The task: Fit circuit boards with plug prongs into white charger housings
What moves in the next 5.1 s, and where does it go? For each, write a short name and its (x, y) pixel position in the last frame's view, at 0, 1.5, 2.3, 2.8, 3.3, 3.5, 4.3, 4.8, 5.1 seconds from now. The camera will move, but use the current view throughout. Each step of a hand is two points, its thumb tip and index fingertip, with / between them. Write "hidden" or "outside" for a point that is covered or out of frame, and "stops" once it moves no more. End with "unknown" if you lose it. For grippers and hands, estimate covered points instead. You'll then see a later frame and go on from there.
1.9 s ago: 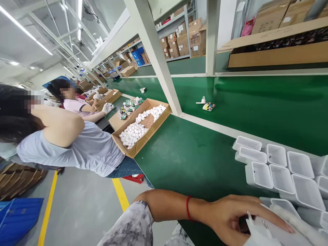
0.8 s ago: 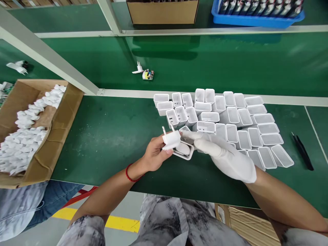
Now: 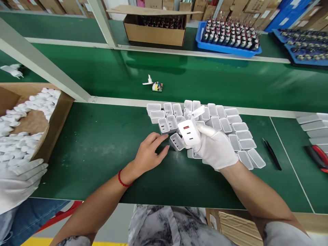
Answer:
white charger housing with fitted board and plug: (190, 132) (214, 92) (251, 94) (251, 94) (251, 94) hidden hidden hidden hidden
white charger housing: (177, 141) (173, 145) (170, 143) (166, 145) (167, 146) (166, 147) (167, 146) (166, 147) (168, 149)
left hand: (167, 144)/(170, 136) (173, 154)/(171, 147) (169, 150)/(171, 137) (169, 151)/(169, 134) (170, 154)/(170, 136) (170, 156)/(169, 137) (172, 156)/(167, 132) (172, 158)/(167, 136) (173, 159)/(169, 138)
right hand: (193, 123)/(188, 122) (215, 90)/(217, 91) (170, 149)/(168, 141) (184, 144)/(181, 139) (182, 150)/(179, 143) (181, 148)/(177, 143) (183, 148)/(179, 142) (180, 145)/(177, 142) (177, 145)/(175, 142)

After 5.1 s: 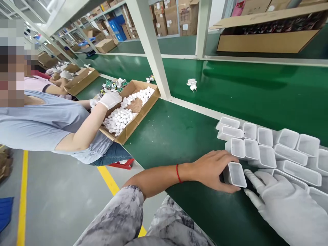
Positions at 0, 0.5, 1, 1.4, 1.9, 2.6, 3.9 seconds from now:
white charger housing: (236, 175) (237, 179) (215, 178) (216, 183) (216, 182) (223, 165) (247, 174)
circuit board with white plug prongs: (192, 84) (192, 84) (192, 84) (192, 84) (178, 83) (282, 176) (258, 178)
left hand: (240, 191)/(241, 164) (236, 193)/(242, 172) (212, 188)/(220, 170) (212, 193)/(222, 173) (213, 190)/(223, 171) (223, 181)/(229, 156) (245, 190)/(262, 164)

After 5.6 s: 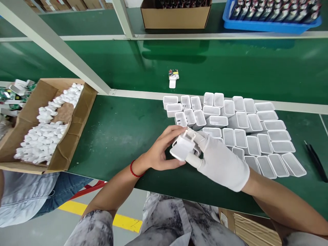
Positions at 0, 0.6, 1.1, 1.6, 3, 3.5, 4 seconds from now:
white charger housing: (183, 148) (190, 148) (189, 153) (188, 157) (180, 147) (225, 114) (217, 116)
circuit board with white plug prongs: (186, 143) (187, 147) (185, 155) (183, 162) (179, 137) (222, 100) (213, 104)
left hand: (187, 164)/(189, 129) (181, 161)/(191, 137) unknown

